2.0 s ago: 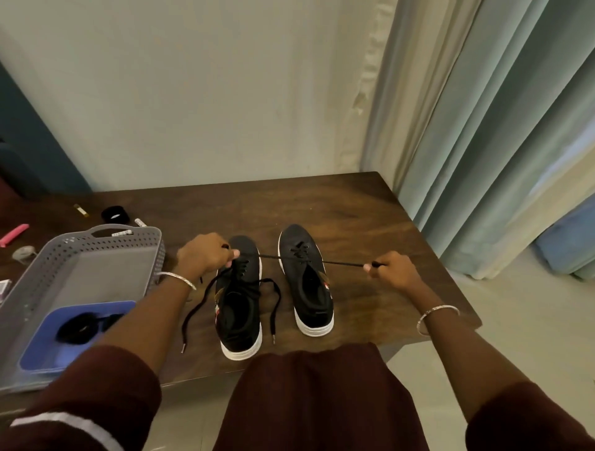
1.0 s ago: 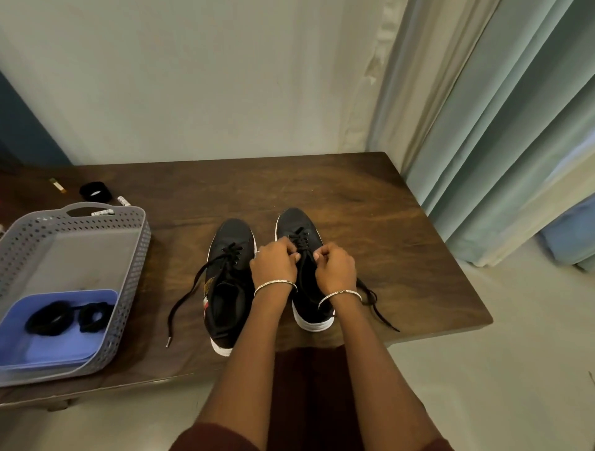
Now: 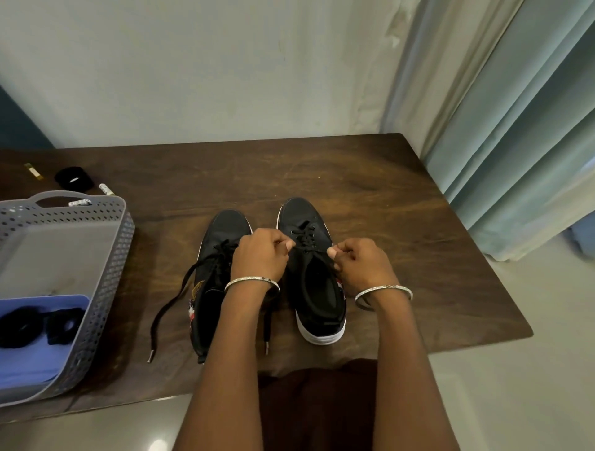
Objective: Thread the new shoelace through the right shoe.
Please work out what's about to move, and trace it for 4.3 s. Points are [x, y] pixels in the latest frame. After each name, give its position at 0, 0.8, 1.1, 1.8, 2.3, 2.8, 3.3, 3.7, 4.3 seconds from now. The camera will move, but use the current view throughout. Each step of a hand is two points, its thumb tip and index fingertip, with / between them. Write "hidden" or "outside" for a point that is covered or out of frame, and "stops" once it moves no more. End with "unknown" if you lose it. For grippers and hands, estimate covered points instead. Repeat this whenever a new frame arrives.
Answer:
black shoelace: [310, 249] [317, 244] [317, 235] [318, 232] [319, 232] [314, 234] [316, 236] [316, 235] [313, 239]
left hand: [288, 241]/[295, 247] [294, 211]/[298, 238] [294, 201]/[311, 214] [309, 226]/[319, 215] [315, 231]/[316, 226] [315, 230]/[309, 226] [318, 237]/[322, 222] [312, 230]/[311, 234] [302, 226]/[307, 245]
right hand: [330, 250]/[332, 264] [338, 217]/[331, 234] [336, 205]/[320, 209] [324, 226]/[316, 213] [316, 232]/[314, 225] [317, 219]/[312, 226] [317, 224]/[317, 224] [317, 227]/[317, 220] [324, 243]/[315, 235]

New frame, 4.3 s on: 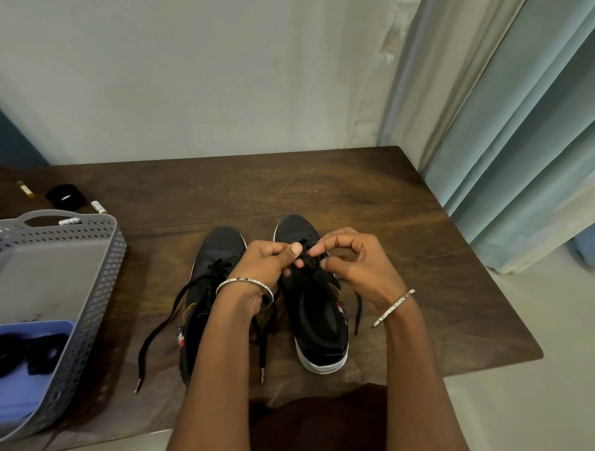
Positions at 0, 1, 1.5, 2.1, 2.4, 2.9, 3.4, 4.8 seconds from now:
black sneaker with white sole: [312, 294] [312, 294] [312, 294] [312, 294] [312, 294] [303, 298] [304, 301] [295, 314]
black sneaker with white sole: [205, 302] [205, 302] [205, 302] [205, 302] [205, 302] [205, 302] [205, 302] [236, 307]
black shoelace: [310, 259] [315, 272] [315, 277] [314, 277] [304, 277] stops
left hand: [298, 245]/[303, 265] [268, 242]/[278, 251] [280, 234]/[288, 257] [279, 233]/[289, 252] [285, 233]/[295, 248] [280, 253]/[289, 265] [282, 242]/[305, 257] [228, 345]/[216, 306]
right hand: [321, 263]/[312, 254] [346, 263]/[354, 286] [354, 269]/[368, 294] [347, 273]/[363, 290] [320, 307]/[311, 292] [315, 293]/[315, 290] [321, 296]/[323, 292] [320, 310]/[311, 294]

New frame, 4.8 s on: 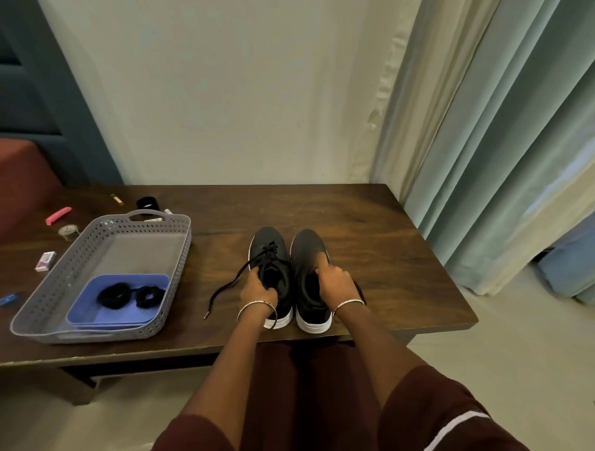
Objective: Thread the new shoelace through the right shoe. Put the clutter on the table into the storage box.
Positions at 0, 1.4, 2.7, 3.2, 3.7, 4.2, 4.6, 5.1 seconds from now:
black sneaker with white sole: [310, 279] [310, 286] [305, 254] stops
black sneaker with white sole: [271, 274] [271, 291] [275, 270] stops
grey perforated storage basket: [112, 275] [112, 275] [112, 275] [139, 269] [118, 271] [137, 286] [126, 275] [126, 275]
white and pink eraser: hidden hidden [105, 219] [105, 219] [105, 219] [105, 219] [101, 218] [99, 207]
left hand: [268, 291]/[259, 270] [234, 315]/[247, 311] [138, 132]/[134, 125] [7, 167]/[9, 157] outside [13, 244]/[20, 234] [34, 266]/[48, 247] [41, 258]/[49, 246]
right hand: [326, 274]/[320, 264] [324, 306]/[309, 308] [188, 132]/[188, 142] [69, 151]/[76, 163] [24, 176]/[36, 186] [84, 198]/[88, 205] [96, 220]/[110, 221] [98, 209]/[106, 213]

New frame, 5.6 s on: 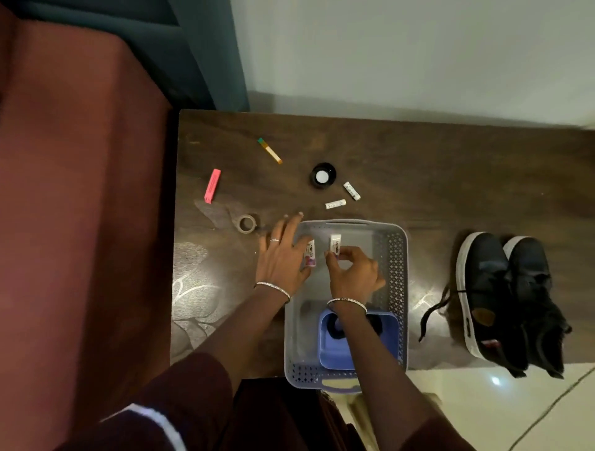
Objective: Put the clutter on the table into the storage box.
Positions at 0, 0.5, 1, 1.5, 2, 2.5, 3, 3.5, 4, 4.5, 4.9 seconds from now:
white and pink eraser: [335, 245] [325, 250] stops
small white battery: [336, 204] [336, 204] [336, 204] [336, 204] [336, 204] [343, 201] [344, 189] [342, 248] [339, 251] stops
small white battery: [352, 191] [352, 191] [352, 191] [352, 191] [352, 191] [353, 191] [377, 185] [358, 264] [347, 258] stops
left hand: [306, 271]/[305, 243] [312, 260]/[310, 244] [312, 264]/[310, 243] [313, 265]/[310, 242] [312, 205]/[314, 203] [327, 206]/[330, 202] [345, 194]/[340, 193] [347, 251]/[340, 254] [338, 253]/[331, 256] [331, 254]/[333, 251] [332, 254]/[334, 252]
right hand: [330, 250]/[338, 250] [315, 258]/[328, 258] [315, 260]/[325, 259] [315, 260]/[326, 258] [368, 214]/[366, 220] [356, 197]/[361, 194] [375, 194]/[383, 196] [364, 261]/[360, 254] [350, 252]/[351, 249] stops

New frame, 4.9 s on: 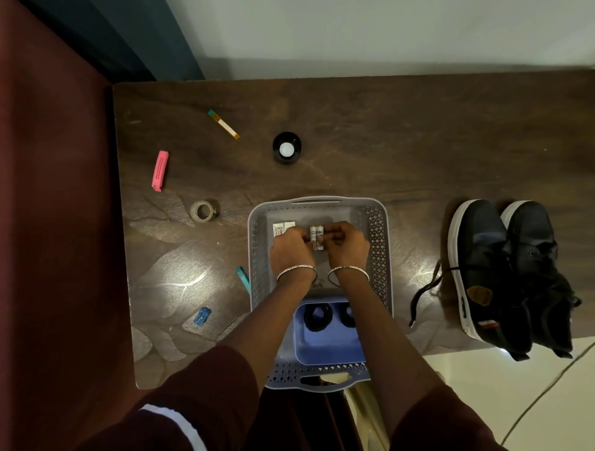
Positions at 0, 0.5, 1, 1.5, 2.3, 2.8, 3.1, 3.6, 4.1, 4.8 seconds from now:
small clear tape roll: [203, 211] [203, 211] [203, 211] [203, 211] [277, 267] [280, 273] stops
black tape roll: [287, 148] [287, 148] [287, 148] [287, 149] [325, 247] [312, 272] stops
left hand: [303, 238]/[306, 235] [304, 238]/[304, 237] [206, 208]/[203, 197] [203, 230]/[200, 200] [281, 285]/[274, 253] [279, 278]/[274, 260] [278, 271]/[275, 259] [242, 282]/[225, 270] [182, 332]/[171, 320] [199, 317]/[189, 312]
right hand: [323, 240]/[324, 232] [326, 237]/[328, 232] [298, 182]/[293, 179] [270, 166]/[292, 135] [306, 260]/[330, 229] [300, 291]/[316, 260] [299, 290]/[316, 258] [296, 282]/[304, 267] [240, 303]/[243, 301] [239, 289]/[245, 287]

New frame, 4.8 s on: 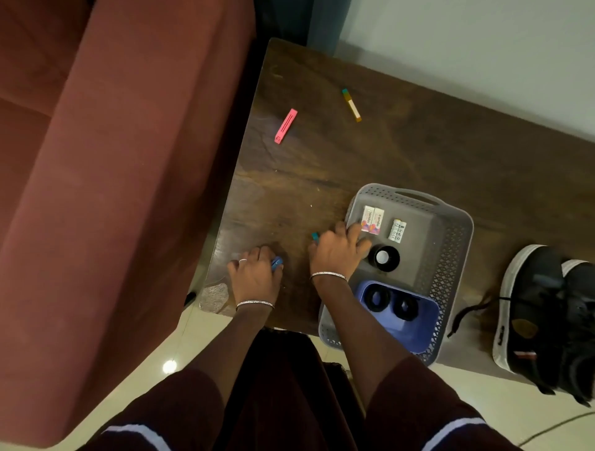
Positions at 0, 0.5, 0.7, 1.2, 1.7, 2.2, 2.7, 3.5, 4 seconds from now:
small blue sharpener: [276, 263] [301, 199] [348, 198] [399, 232] [401, 235] [408, 265] [407, 265] hidden hidden
teal lead case: [316, 240] [353, 205] [406, 210] [430, 230] [424, 226] [420, 234] stops
left hand: [279, 263]/[269, 256] [307, 199]/[299, 189] [359, 200]/[346, 189] [420, 237]/[398, 227] [422, 240]/[395, 232] [422, 270]/[400, 254] [411, 259]/[392, 251] [286, 131]/[286, 128] [286, 135]/[276, 133]
right hand: [319, 252]/[325, 251] [351, 207]/[354, 211] [401, 212]/[405, 217] [432, 231]/[430, 234] [428, 224]/[425, 232] [415, 262]/[413, 264] [417, 260]/[414, 263] [371, 127]/[366, 131] [357, 112]/[361, 109]

